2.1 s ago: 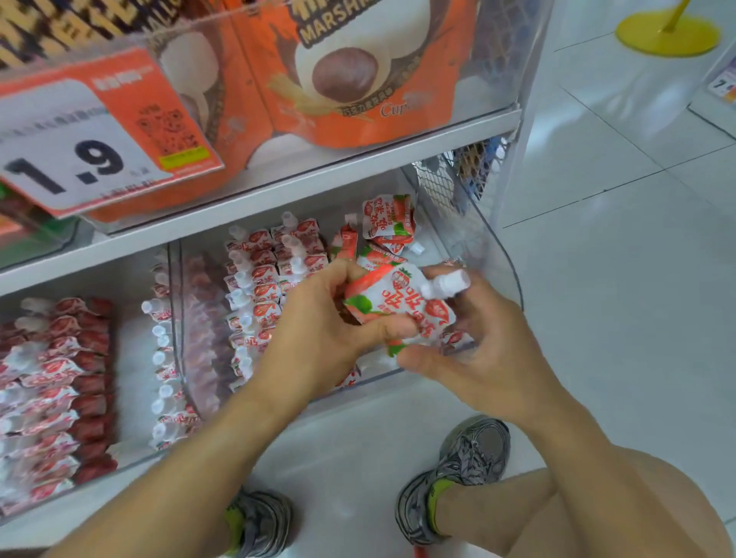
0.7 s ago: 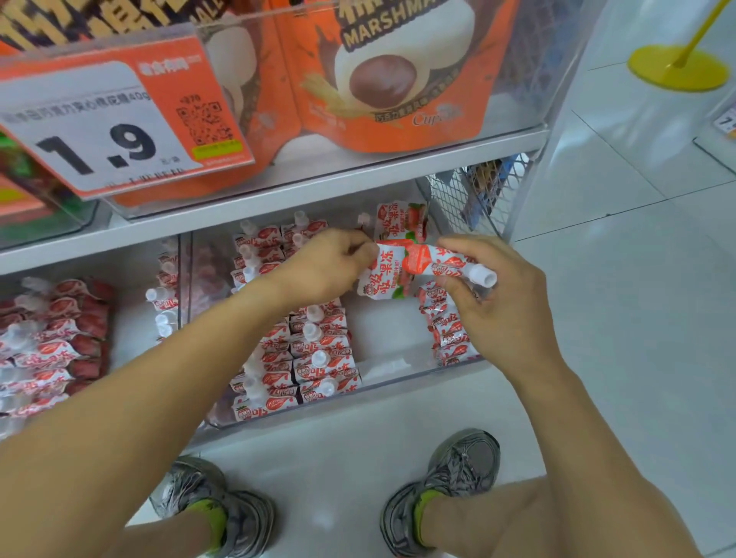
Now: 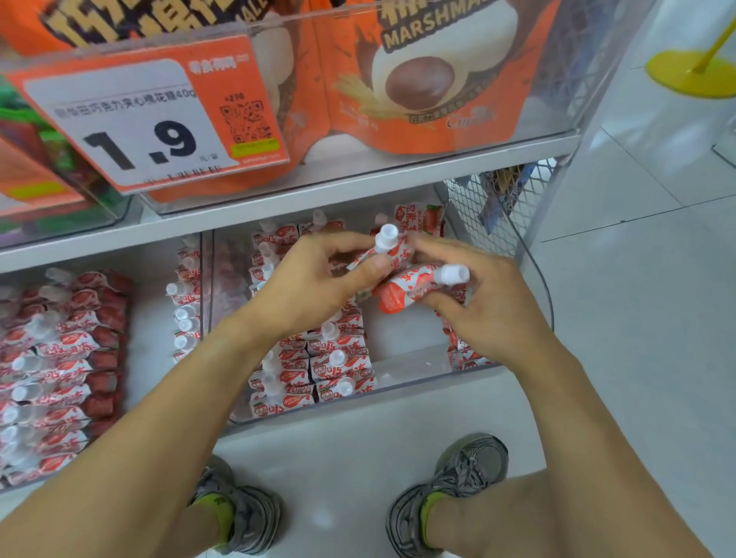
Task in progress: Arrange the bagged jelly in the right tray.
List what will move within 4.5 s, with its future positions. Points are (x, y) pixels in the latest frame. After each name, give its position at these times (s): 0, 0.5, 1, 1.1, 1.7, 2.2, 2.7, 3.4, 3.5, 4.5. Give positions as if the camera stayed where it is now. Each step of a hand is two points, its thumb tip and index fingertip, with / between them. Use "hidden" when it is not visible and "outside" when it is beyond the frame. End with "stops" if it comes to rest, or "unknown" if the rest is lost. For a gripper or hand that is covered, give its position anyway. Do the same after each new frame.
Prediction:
red and white jelly pouch: (414, 285) (418, 249) (441, 272) (442, 269) (434, 270) (427, 274) (438, 274) (432, 277) (432, 274) (448, 272)
red and white jelly pouch: (379, 255) (406, 233) (435, 257) (437, 254) (432, 249) (431, 253) (439, 256) (436, 255) (438, 252) (451, 254)
red and white jelly pouch: (416, 219) (416, 219) (416, 219) (416, 219) (417, 229) (418, 237) (427, 236) (442, 227) (448, 241) (447, 239)
left hand: (392, 262)/(396, 249) (406, 259)/(411, 214) (433, 302)/(443, 253) (414, 276)/(424, 233) unknown
right hand: (418, 295)/(410, 228) (446, 255)/(434, 224) (429, 289)/(431, 239) (427, 285)/(430, 242) (462, 277)/(452, 259) (436, 268)/(437, 254) (434, 275)/(432, 257) (443, 316)/(436, 272) (445, 306)/(436, 268) (507, 259)/(519, 245)

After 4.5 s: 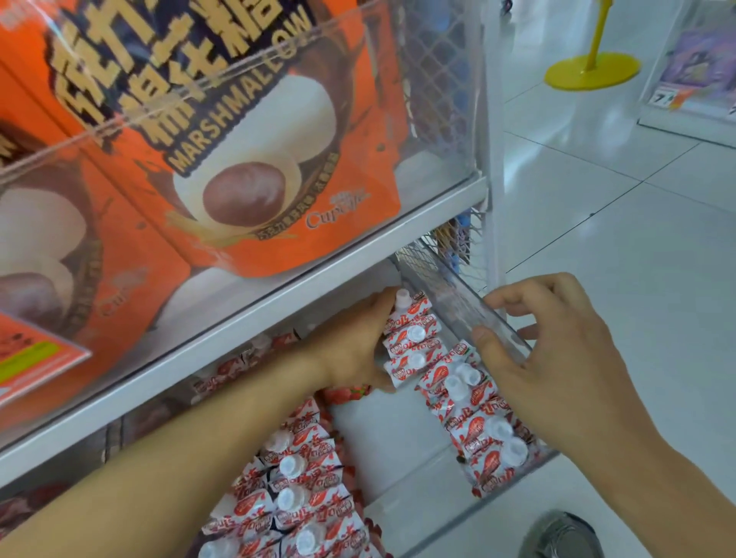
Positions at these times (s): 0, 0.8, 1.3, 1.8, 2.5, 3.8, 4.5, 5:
red and white jelly pouch: (415, 362) (435, 357) stops
red and white jelly pouch: hidden hidden (352, 336) (369, 309) (395, 300) (404, 307) stops
red and white jelly pouch: (345, 392) (345, 392) (345, 392) (345, 392) (345, 392) (371, 285) (389, 291) (392, 287)
left hand: (399, 382)/(404, 296) (408, 372)/(423, 305) (364, 359)/(361, 312) (387, 289)/(375, 296) (402, 287)/(406, 294) (390, 277)/(369, 271) (386, 289)/(388, 286) (368, 294)/(377, 285)

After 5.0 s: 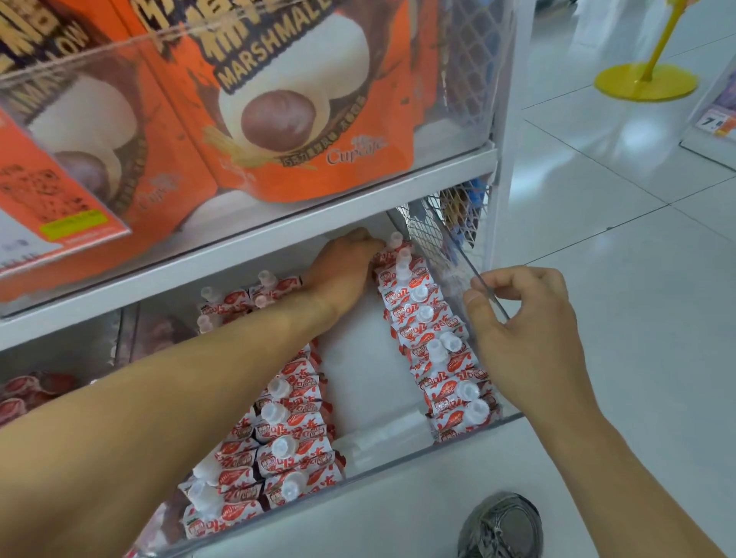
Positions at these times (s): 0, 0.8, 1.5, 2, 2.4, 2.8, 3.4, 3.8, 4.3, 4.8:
clear plastic tray: (331, 362) (327, 356) (326, 359) (324, 354) (321, 356) (319, 351) (313, 356) (315, 358) (318, 352) (321, 347)
left hand: (371, 256)/(382, 251) (417, 250)/(408, 266) (438, 293)/(434, 297) (419, 276)/(400, 271) (418, 255)/(403, 270) (470, 336)/(441, 320) (484, 364)/(457, 363) (497, 372)/(461, 347) (448, 328)/(433, 332) (421, 256)/(414, 273)
right hand: (473, 288)/(476, 281) (479, 284)/(487, 283) (484, 287)/(491, 283) (485, 285)/(492, 280) (483, 282)/(489, 280) (487, 284)/(490, 279) (485, 282)/(490, 279) (486, 285)/(493, 285) (485, 287)/(492, 285) (485, 294)/(487, 288)

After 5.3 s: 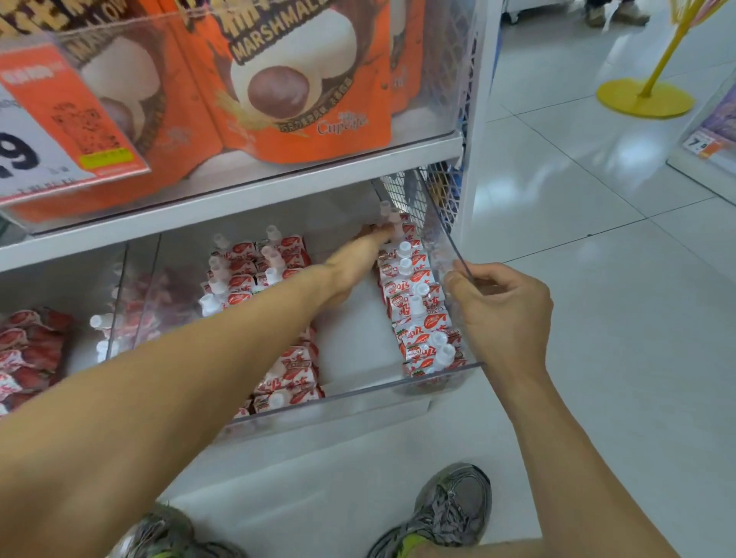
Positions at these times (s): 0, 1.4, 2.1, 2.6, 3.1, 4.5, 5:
row of jelly pouches: (290, 351) (286, 319) (303, 316) (313, 317) (320, 314) (330, 317) (322, 312)
clear plastic tray: (305, 305) (325, 312) stops
left hand: (407, 225)/(391, 225) (297, 356)/(279, 336) (304, 283)/(289, 284) (290, 260)/(274, 255) (297, 244)/(286, 246) (302, 242)/(312, 244) (292, 254)/(299, 259)
right hand: (451, 268)/(455, 261) (303, 394)/(309, 302) (310, 312)/(328, 295) (292, 263)/(309, 249) (308, 248)/(313, 245) (325, 238)/(323, 244) (327, 241)/(340, 244)

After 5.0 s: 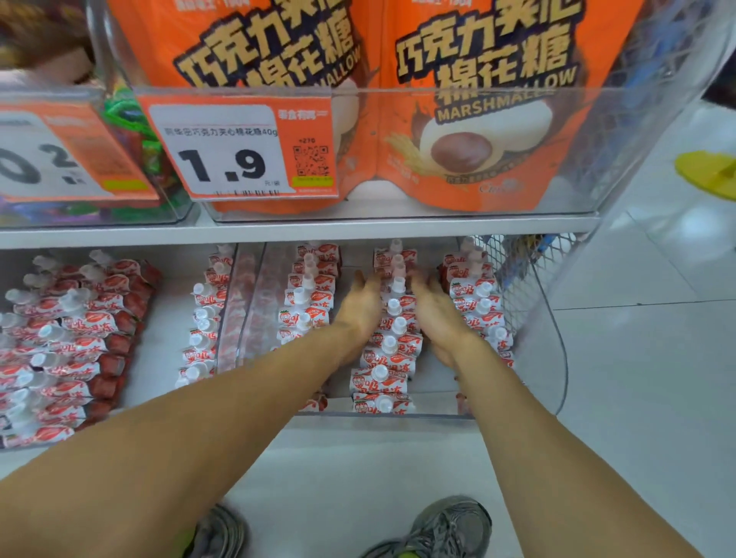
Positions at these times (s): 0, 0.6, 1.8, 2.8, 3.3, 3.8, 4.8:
row of jelly pouches: (390, 328) (397, 326) (397, 328) (395, 336) (395, 328) (380, 312) (380, 312)
row of jelly pouches: (308, 301) (308, 301) (308, 301) (308, 301) (308, 301) (308, 301) (300, 330)
left hand: (378, 269)/(376, 272) (395, 329)/(410, 345) (387, 295)/(356, 293) (382, 254)/(384, 256) (405, 358)/(411, 371) (388, 374)/(364, 333) (248, 395)/(240, 335)
right hand: (413, 265)/(417, 267) (401, 310)/(389, 334) (413, 294)/(420, 287) (404, 244)/(392, 268) (409, 365)/(409, 381) (421, 356)/(420, 356) (296, 238)/(302, 261)

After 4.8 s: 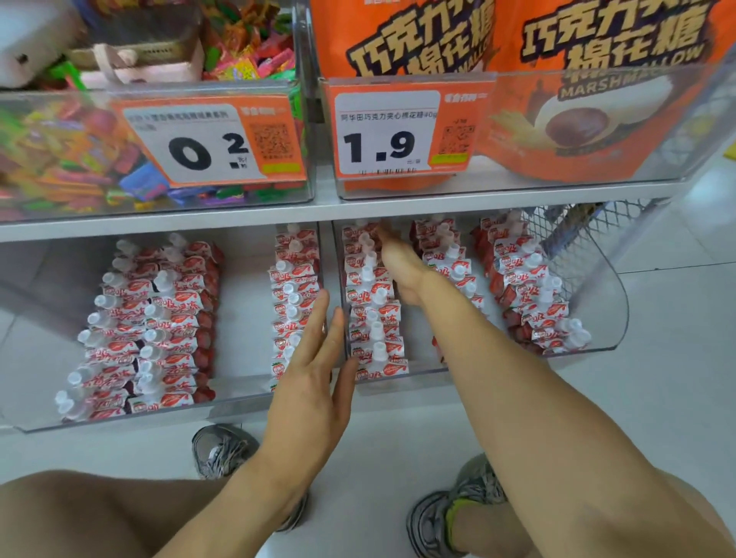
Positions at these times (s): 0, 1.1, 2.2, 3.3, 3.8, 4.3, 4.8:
row of jelly pouches: (371, 301) (371, 301) (369, 279) stops
clear plastic tray: (471, 299) (471, 299) (465, 294) (463, 287) (467, 281) stops
left hand: (354, 357)/(345, 304) (358, 366)/(341, 306) (441, 380)/(450, 372) (294, 365)/(294, 343) (305, 345)/(300, 330) (288, 255)/(298, 272) (294, 225)/(299, 231)
right hand: (371, 215)/(366, 236) (372, 274)/(376, 291) (485, 363)/(498, 359) (468, 310)/(481, 309) (320, 327)/(310, 278) (327, 357)/(316, 291) (325, 364)/(323, 288)

